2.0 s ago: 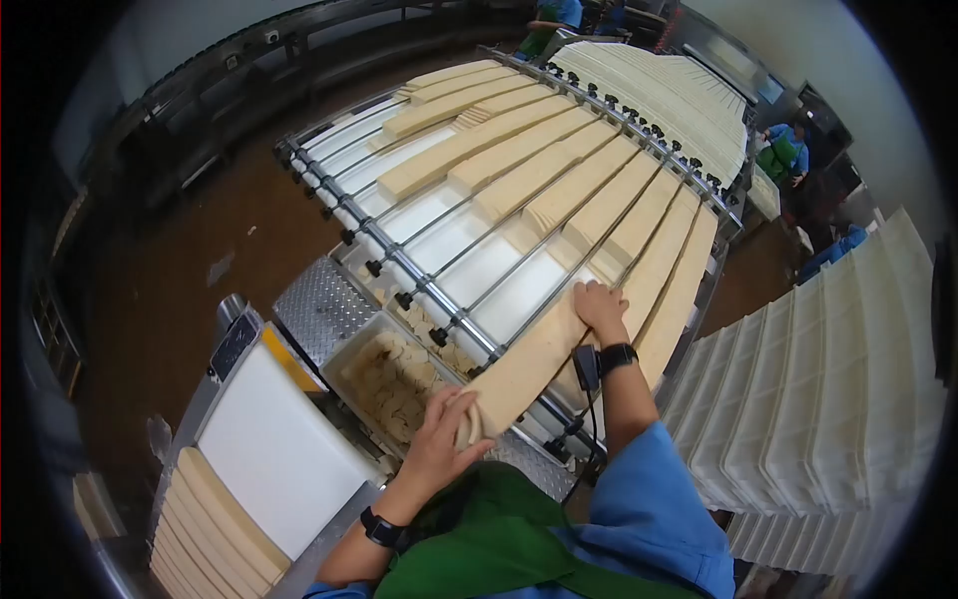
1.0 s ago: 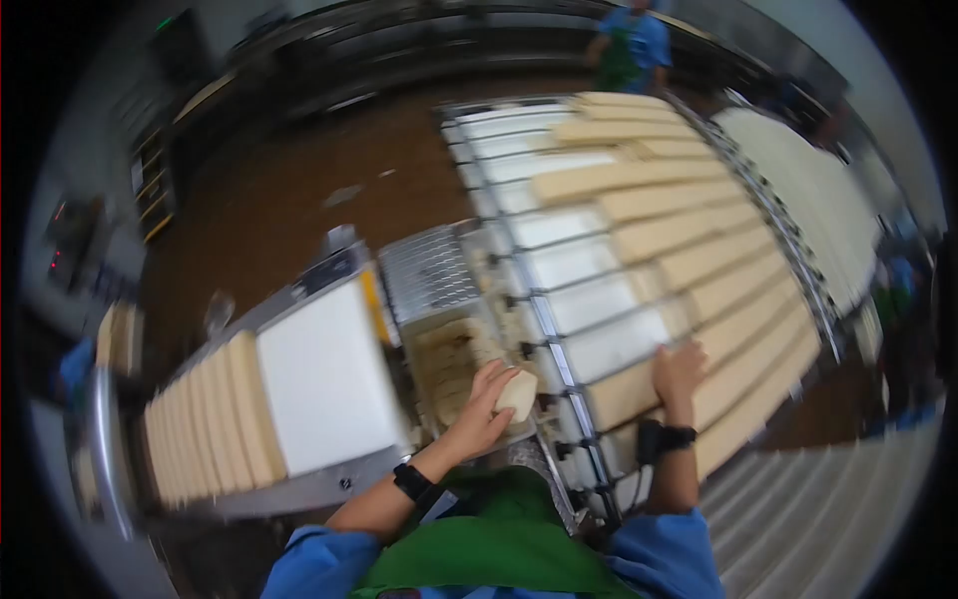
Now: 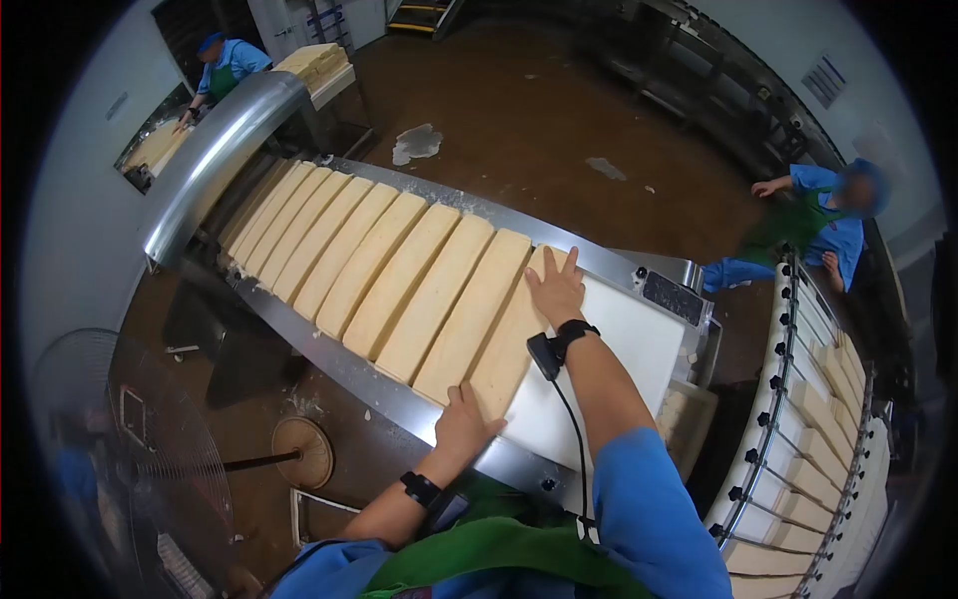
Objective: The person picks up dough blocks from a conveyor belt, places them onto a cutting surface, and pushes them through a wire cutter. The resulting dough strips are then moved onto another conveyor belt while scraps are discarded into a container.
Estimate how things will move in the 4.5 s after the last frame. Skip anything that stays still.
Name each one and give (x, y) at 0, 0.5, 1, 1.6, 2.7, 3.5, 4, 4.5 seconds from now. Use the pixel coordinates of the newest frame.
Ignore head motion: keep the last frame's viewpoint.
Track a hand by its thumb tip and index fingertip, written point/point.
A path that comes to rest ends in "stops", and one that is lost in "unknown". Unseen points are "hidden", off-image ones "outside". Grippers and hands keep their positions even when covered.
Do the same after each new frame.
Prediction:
long pale dough block: (510, 338) (602, 379) (739, 502) (757, 527) (776, 534) stops
long pale dough block: (434, 297) (434, 297) (434, 297) (434, 297) (434, 297) (484, 326) (601, 372) (765, 484)
square dough scrap: hidden hidden hidden (707, 500) hidden (542, 436) stops
left hand: (503, 423)/(464, 385) (542, 445)/(532, 392) (695, 503)/(728, 473) (742, 532)/(762, 514) (576, 439)/(576, 421) (474, 411)/(434, 372) (542, 444)/(524, 396) (709, 478)/(740, 447)
right hand: (526, 273)/(553, 252) (638, 339)/(675, 337) (780, 511)/(780, 525) (783, 527)/(779, 532) (744, 493)/(768, 482) (500, 263)/(525, 238) (628, 333)/(668, 327) (786, 481)/(789, 494)

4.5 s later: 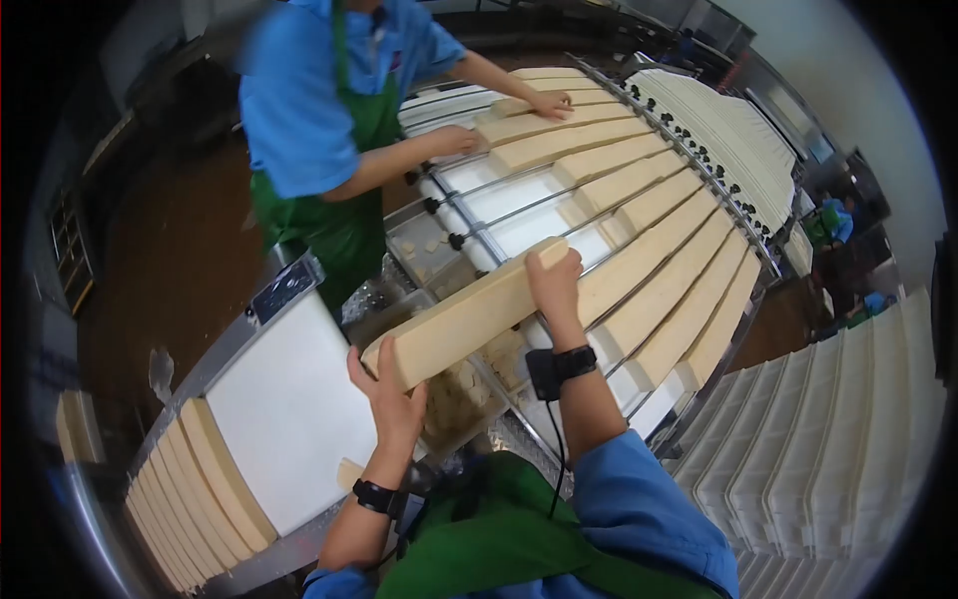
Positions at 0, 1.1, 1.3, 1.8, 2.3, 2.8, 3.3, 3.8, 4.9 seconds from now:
long pale dough block: (467, 316) (587, 250) (608, 240) (587, 247) (587, 257) stops
long pale dough block: (205, 487) (205, 487) (205, 487) (205, 487) (205, 487) (205, 487) (210, 478) (325, 387) (548, 218)
thin dough scrap: hidden (531, 279) (520, 282) (409, 302) hidden hidden hidden hidden hidden
left hand: (418, 380)/(386, 339) (536, 290)/(534, 261) (522, 289)/(522, 260) (398, 392)/(382, 367) (266, 518)/(244, 529) (269, 516)/(236, 528) (273, 519)/(237, 521) (337, 458)/(295, 440) (487, 256)/(477, 227)
right hand: (531, 254)/(566, 248) (614, 222)/(622, 218) (545, 256)/(540, 241) (525, 279)/(521, 274) (397, 381)/(386, 381) (227, 442)/(214, 420) (197, 432)/(198, 401) (343, 321)/(377, 293) (584, 201)/(591, 203)

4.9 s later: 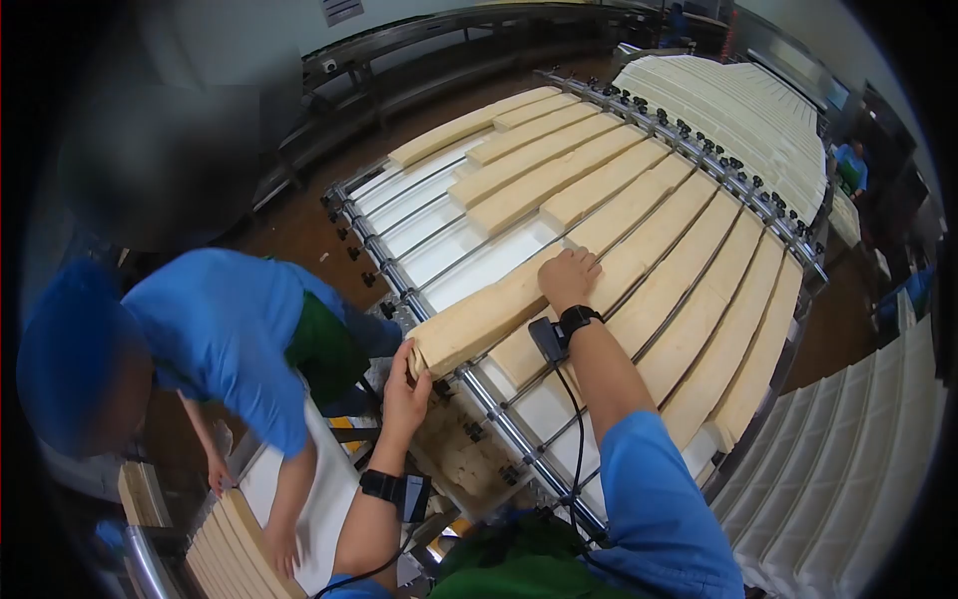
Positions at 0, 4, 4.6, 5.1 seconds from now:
long pale dough block: (488, 313) (534, 275) (528, 296) (526, 291)
right hand: (553, 264)/(567, 260) (448, 348)/(462, 333) (381, 432)/(396, 424) (273, 521)/(261, 502)

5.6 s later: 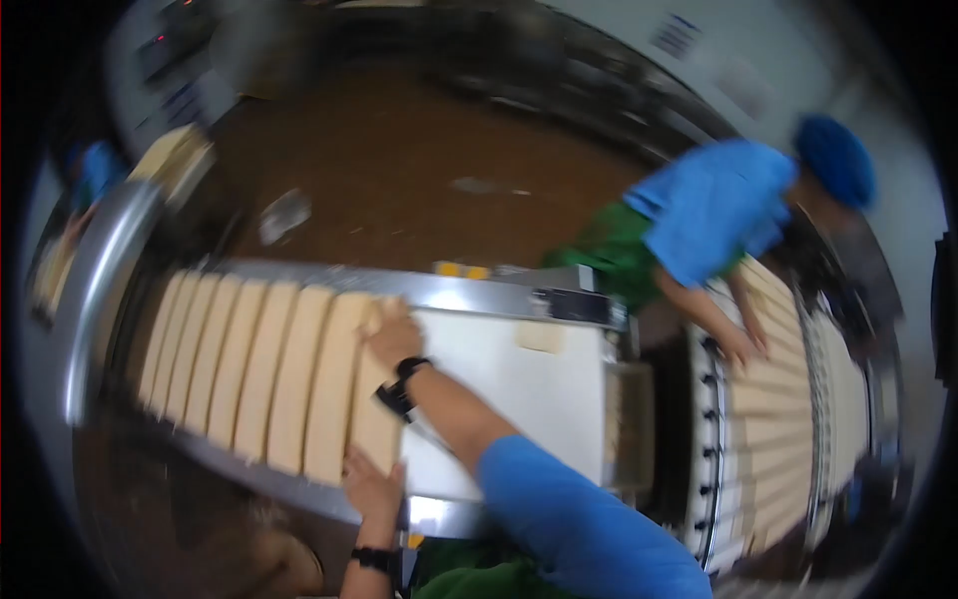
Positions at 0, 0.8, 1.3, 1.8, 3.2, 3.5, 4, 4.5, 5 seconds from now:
long pale dough block: (377, 397) (670, 460) (734, 573) (748, 562) (783, 549) (776, 546) (790, 545) stops
long pale dough block: (296, 377) (296, 377) (296, 377) (296, 377) (296, 377) (296, 377) (296, 377) (296, 377) (385, 392)
left hand: (398, 467)/(346, 446) (584, 493)/(595, 455) (691, 589)/(707, 598) (709, 579)/(720, 585) (632, 498)/(639, 485) (601, 501)/(605, 471) (594, 498)/(594, 470) (392, 478)/(338, 468) (404, 481)/(348, 459)
right hand: (360, 328)/(382, 300) (682, 431)/(706, 437) (748, 548)/(742, 552) (759, 539)/(755, 541) (717, 567)/(727, 554) (713, 565)/(734, 553) (713, 554)/(737, 543) (585, 436)/(588, 422) (371, 333)/(390, 300)

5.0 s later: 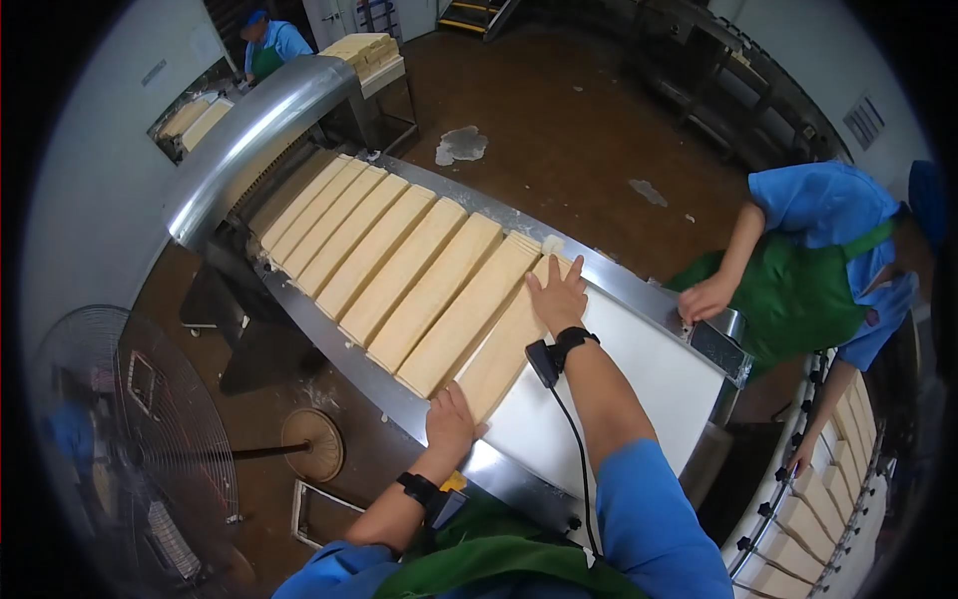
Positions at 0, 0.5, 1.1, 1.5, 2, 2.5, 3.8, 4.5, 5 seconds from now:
long pale dough block: (507, 341) (616, 413) outside outside outside outside outside stops
thin dough scrap: hidden hidden hidden outside outside (710, 596) hidden hidden hidden
left hand: (488, 428)/(448, 384) (546, 473)/(537, 423) outside/(727, 581) outside outside (699, 597)/(726, 589) outside unknown
right hand: (530, 280)/(558, 259) (655, 371)/(694, 366) outside outside outside outside outside outside outside

